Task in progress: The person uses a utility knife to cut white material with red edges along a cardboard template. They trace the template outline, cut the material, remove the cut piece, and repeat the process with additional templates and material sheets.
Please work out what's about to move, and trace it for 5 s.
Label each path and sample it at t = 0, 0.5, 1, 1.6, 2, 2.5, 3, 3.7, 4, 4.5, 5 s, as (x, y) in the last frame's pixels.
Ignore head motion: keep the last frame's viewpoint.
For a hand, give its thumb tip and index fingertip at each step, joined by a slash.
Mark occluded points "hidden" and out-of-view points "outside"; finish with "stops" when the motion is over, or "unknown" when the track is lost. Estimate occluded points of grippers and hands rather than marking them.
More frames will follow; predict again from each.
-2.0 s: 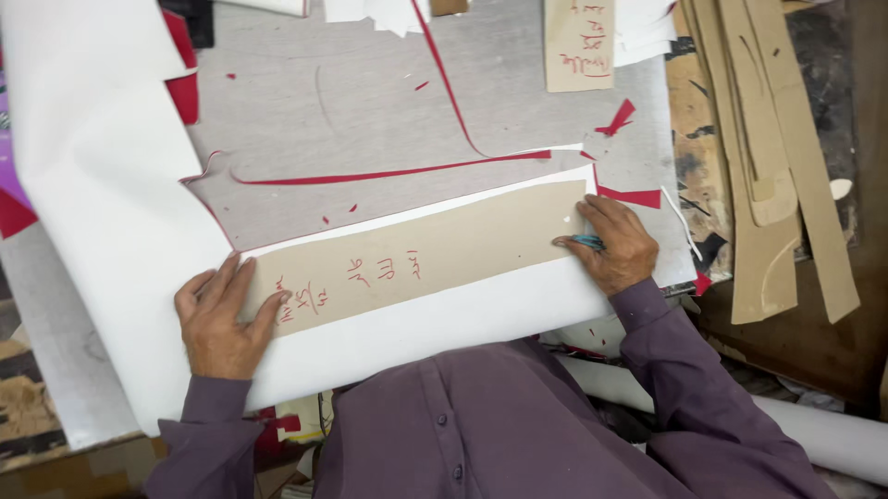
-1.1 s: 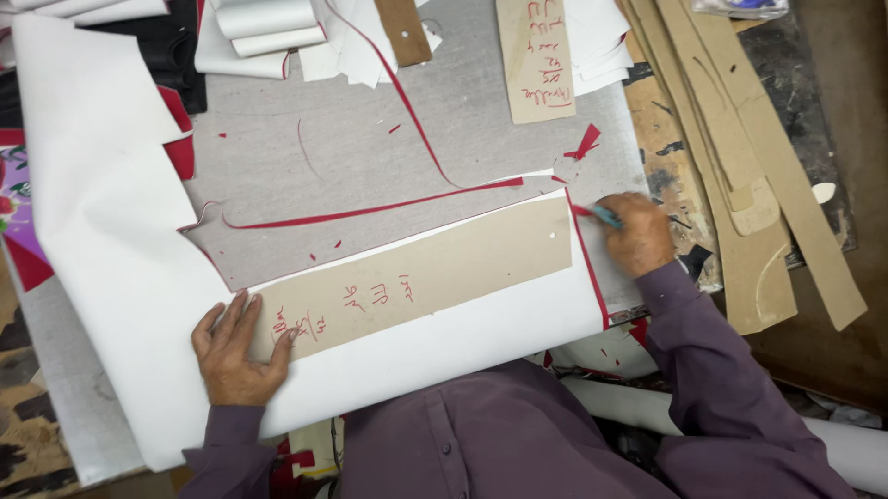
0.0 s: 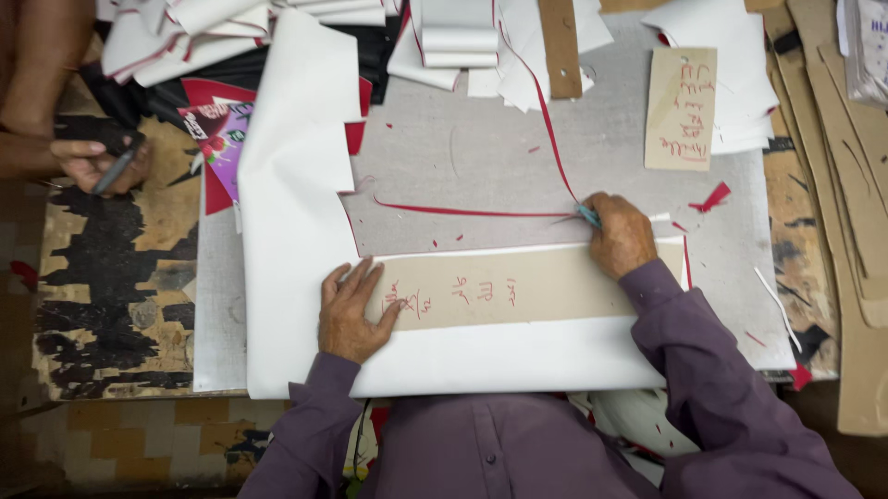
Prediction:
teal utility knife: (588, 216) (757, 338) (686, 267) (614, 197) (571, 200) (517, 205) (464, 209) (494, 179) (511, 194) (730, 449) (701, 295)
large white sheet with red backing: (298, 263) (326, 234) (307, 293) (289, 261) (288, 261) (285, 264) (283, 257) (291, 261) stops
thin red and white trim strips: (479, 213) (576, 298) (581, 195) (530, 191) (561, 214) (566, 201) (541, 201) (503, 198) (512, 198) (719, 425) hidden
left hand: (397, 304)/(378, 267) (395, 308)/(382, 276) (377, 274)/(365, 262) (331, 184)/(333, 179) (320, 182)/(319, 175) (327, 177)/(308, 177) (366, 184)/(319, 182) (360, 222)/(329, 198) (399, 339)/(377, 262) (403, 334)/(380, 266) (398, 333)/(382, 272)
right hand: (601, 221)/(592, 205) (756, 348)/(738, 323) (688, 181)/(678, 171) (631, 202)/(624, 192) (686, 223)/(691, 209) (673, 202)/(691, 179) (478, 221)/(463, 197) (490, 202)/(483, 175) (505, 205)/(509, 186) (744, 460)/(739, 440) (684, 293)/(697, 274)

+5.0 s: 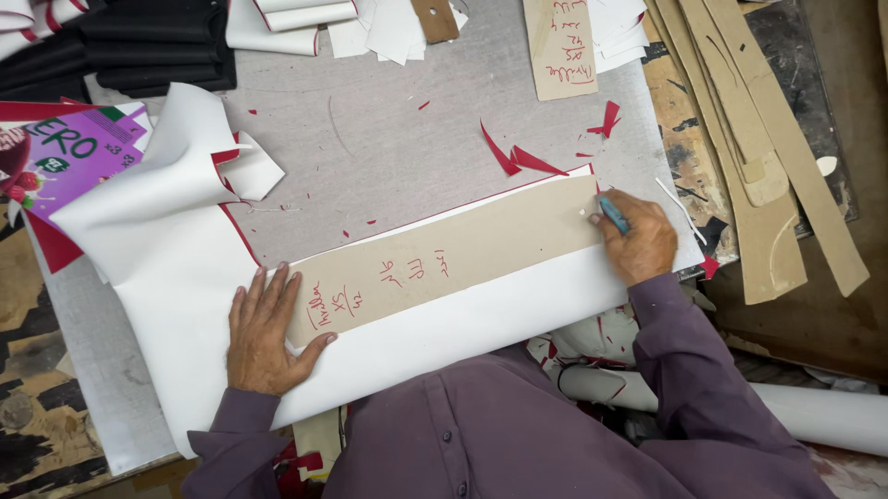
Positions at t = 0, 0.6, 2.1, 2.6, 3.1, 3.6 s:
teal utility knife: (613, 213) (594, 210) (615, 197) (618, 196) (593, 234) (596, 233)
right hand: (599, 215)/(606, 195) (589, 216)/(602, 198) (599, 204)/(606, 204) (602, 202)/(607, 200) (577, 231)/(588, 205) (581, 227)/(589, 203)

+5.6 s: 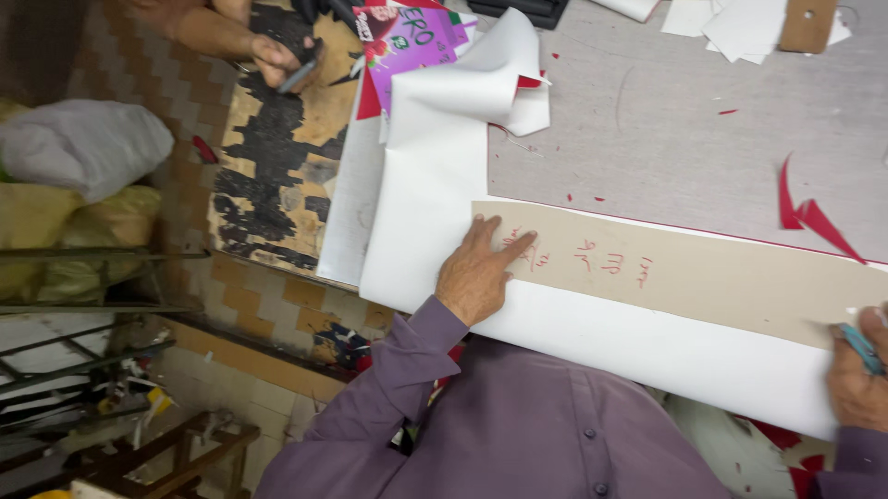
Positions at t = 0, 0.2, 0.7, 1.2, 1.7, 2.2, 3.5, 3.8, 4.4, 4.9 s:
teal utility knife: hidden (871, 352) (673, 273) (493, 201) (516, 205) (633, 230) outside outside (848, 370) outside
long cardboard template with red writing: (666, 272) (673, 271) (648, 266) stops
left hand: (510, 279)/(531, 232) (541, 287)/(545, 233) (562, 283)/(548, 230) (565, 282)/(534, 231) (563, 285)/(533, 230) (564, 286)/(549, 223) (643, 285)/(651, 237) (777, 301)/(862, 296) (773, 308)/(876, 288) (772, 298)/(862, 286)

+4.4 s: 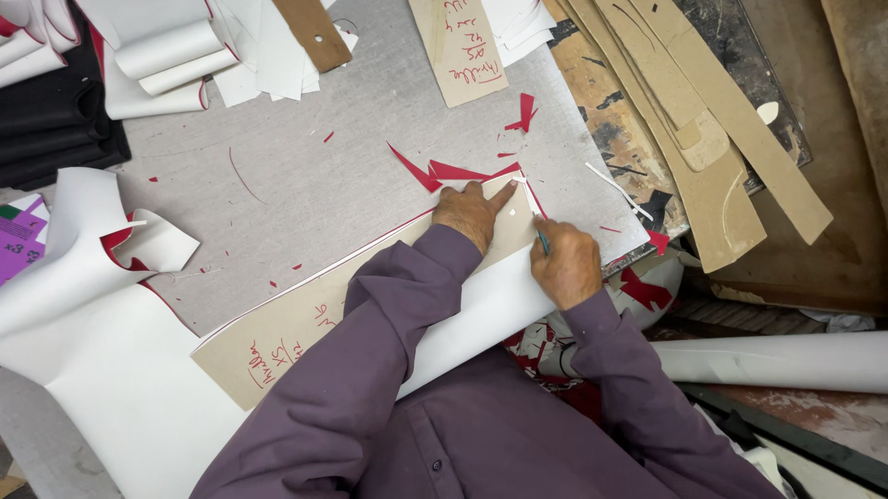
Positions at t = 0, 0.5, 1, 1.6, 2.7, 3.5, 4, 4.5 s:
teal utility knife: (542, 241) (561, 218) (536, 216) (243, 386) (253, 434) (350, 246) (364, 265) (364, 265)
blue smartphone: hidden hidden hidden hidden hidden (343, 83) (343, 83) (264, 74)
left hand: (478, 237)/(511, 181) (468, 233)/(502, 188) (260, 307)/(297, 294) (235, 324)/(304, 292) (292, 299)/(306, 292) (240, 368)/(289, 302) (243, 351)/(287, 302) (246, 347)/(279, 298)
right hand: (540, 241)/(538, 219) (549, 232)/(551, 208) (519, 235)/(542, 211) (258, 392)/(245, 367) (257, 438)/(244, 409) (356, 259)/(350, 243) (357, 172)/(376, 128) (289, 173)/(257, 127)

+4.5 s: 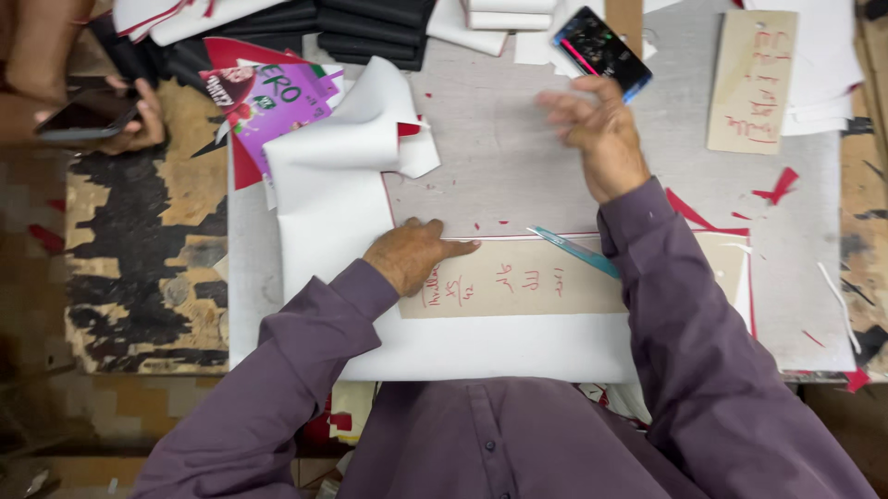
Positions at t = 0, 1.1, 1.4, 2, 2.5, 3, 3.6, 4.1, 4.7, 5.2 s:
teal utility knife: (577, 252) (456, 320) (455, 324) (559, 327) (739, 319) (764, 309) (793, 297) (829, 270) stops
long cardboard template with red writing: (569, 276) (569, 276) (569, 276) (569, 276) (569, 276) (569, 276) (569, 276) (569, 276) (585, 279) (638, 296)
blue smartphone: (602, 53) (585, 124) hidden hidden hidden hidden hidden hidden hidden hidden
left hand: (421, 270)/(466, 244) (403, 299)/(480, 248) (437, 270)/(485, 247) (429, 273)/(485, 253) (408, 291)/(478, 256) (406, 301)/(471, 250) (409, 321)/(419, 274) (434, 320)/(421, 264) (436, 318)/(420, 261) (438, 321)/(404, 256)
right hand: (563, 145)/(564, 94) (468, 328)/(448, 316) (438, 329)/(411, 317) (528, 337)/(503, 313) (720, 332)/(693, 312) (821, 323)/(791, 305) (823, 314)/(811, 296) (701, 286)/(755, 265) (744, 272)/(754, 265) (775, 316)/(778, 320)

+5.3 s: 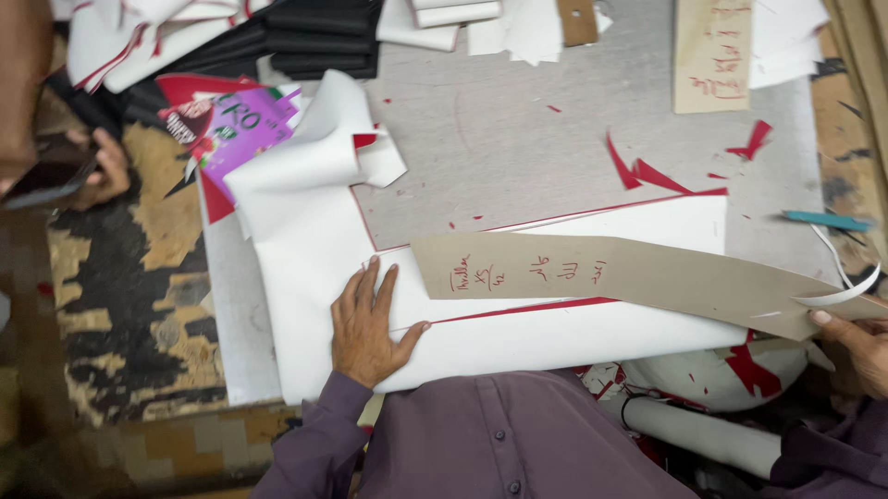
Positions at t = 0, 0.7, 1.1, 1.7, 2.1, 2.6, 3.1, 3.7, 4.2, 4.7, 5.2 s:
long cardboard template with red writing: (631, 274) outside outside hidden hidden hidden hidden hidden hidden hidden hidden
long white panel with red backing: (583, 233) (583, 233) (583, 233) (583, 233) (567, 251) (549, 245) (472, 236) (610, 172) (588, 246) outside outside
right hand: (805, 307)/(805, 303) outside outside (682, 260)/(748, 249) (690, 229)/(702, 218) (634, 239)/(649, 219) (529, 228)/(534, 220) (687, 193)/(670, 184) (660, 188)/(625, 176) outside outside

